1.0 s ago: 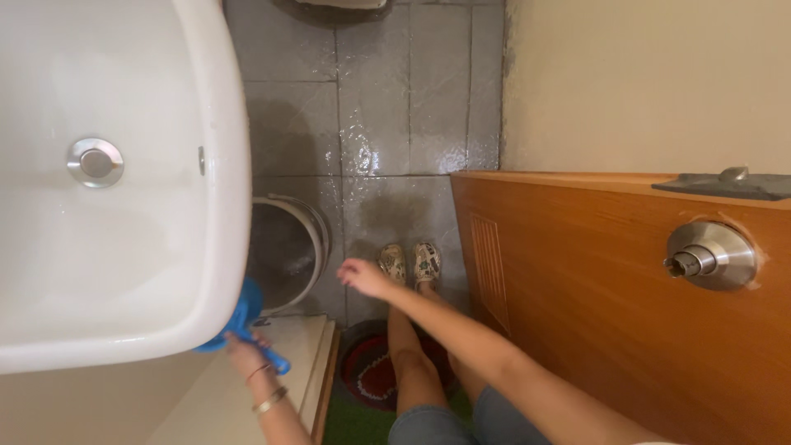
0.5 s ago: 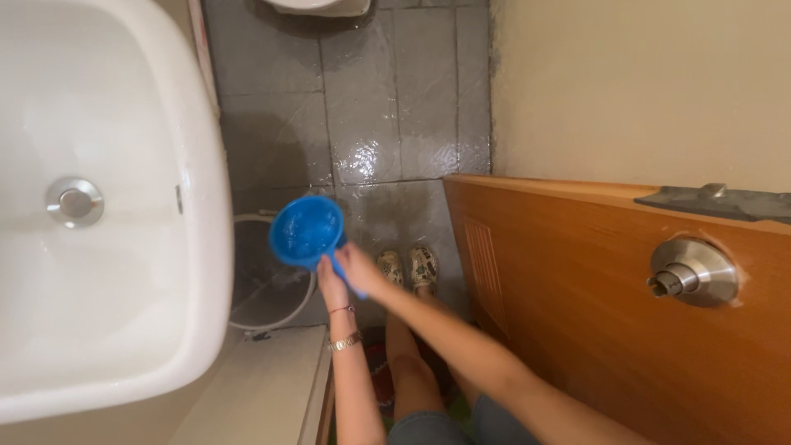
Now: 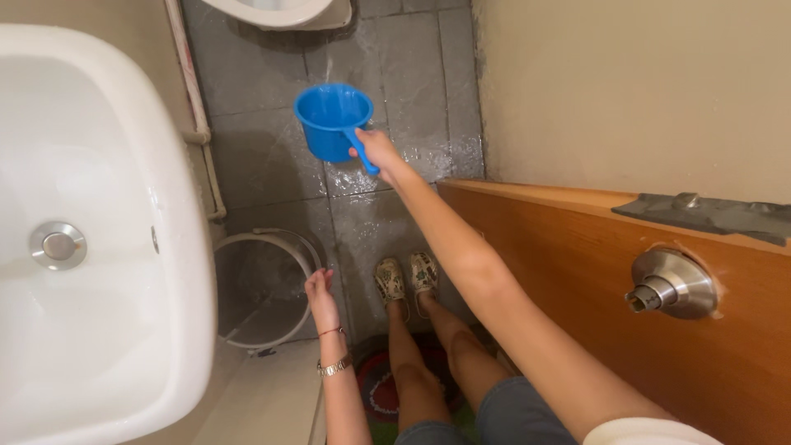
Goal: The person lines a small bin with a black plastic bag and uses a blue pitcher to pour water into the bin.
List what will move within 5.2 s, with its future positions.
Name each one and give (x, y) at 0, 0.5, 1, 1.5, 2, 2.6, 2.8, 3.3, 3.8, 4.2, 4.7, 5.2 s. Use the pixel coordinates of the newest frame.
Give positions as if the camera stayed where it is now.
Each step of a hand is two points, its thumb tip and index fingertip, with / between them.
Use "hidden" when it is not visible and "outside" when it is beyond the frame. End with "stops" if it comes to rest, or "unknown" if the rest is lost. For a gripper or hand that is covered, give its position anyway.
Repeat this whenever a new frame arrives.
blue plastic water dipper: (335, 122) (311, 125) (319, 199) (328, 83) (309, 162) (251, 271) (255, 288) (260, 268) (293, 208) (338, 131) (285, 189) (276, 287)
left hand: (317, 273)/(323, 268) (316, 259)/(326, 255) (310, 293)/(320, 289) (307, 314)/(314, 310) (313, 277)/(325, 269) (266, 282)/(283, 287) (269, 289)/(276, 304) (270, 279)/(280, 286) (305, 236)/(310, 232) (349, 155)/(353, 159) (309, 205)/(316, 202) (290, 288)/(300, 286)
right hand: (357, 130)/(348, 139) (338, 169)/(326, 168) (348, 187)/(343, 203) (367, 80)/(356, 102) (347, 184)/(344, 193) (337, 255)/(340, 253) (363, 250)/(366, 248) (363, 241)/(367, 241) (309, 231)/(306, 229) (359, 160)/(366, 155) (347, 197)/(353, 183) (357, 265)/(359, 260)

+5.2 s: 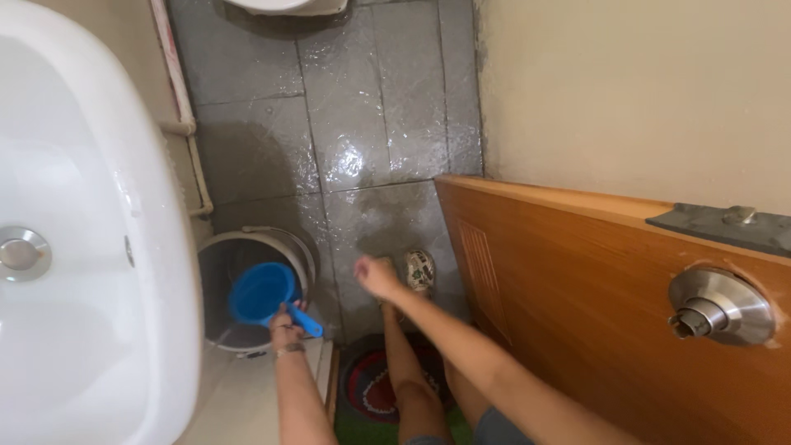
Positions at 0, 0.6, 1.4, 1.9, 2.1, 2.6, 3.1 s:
blue plastic water dipper: (265, 294) (363, 121) (393, 189) (374, 188) (286, 265) outside outside
left hand: (280, 295)/(291, 293) (344, 169)/(333, 159) (308, 328)/(312, 326) (334, 252)/(341, 239) (342, 286)/(355, 274) (300, 420)/(284, 424) (276, 283)/(188, 250)
right hand: (353, 271)/(355, 266) (374, 133)/(369, 146) (400, 162)/(399, 175) (371, 204)/(370, 209) (312, 281)/(307, 270) (374, 303)/(380, 296) (528, 281)/(457, 227)

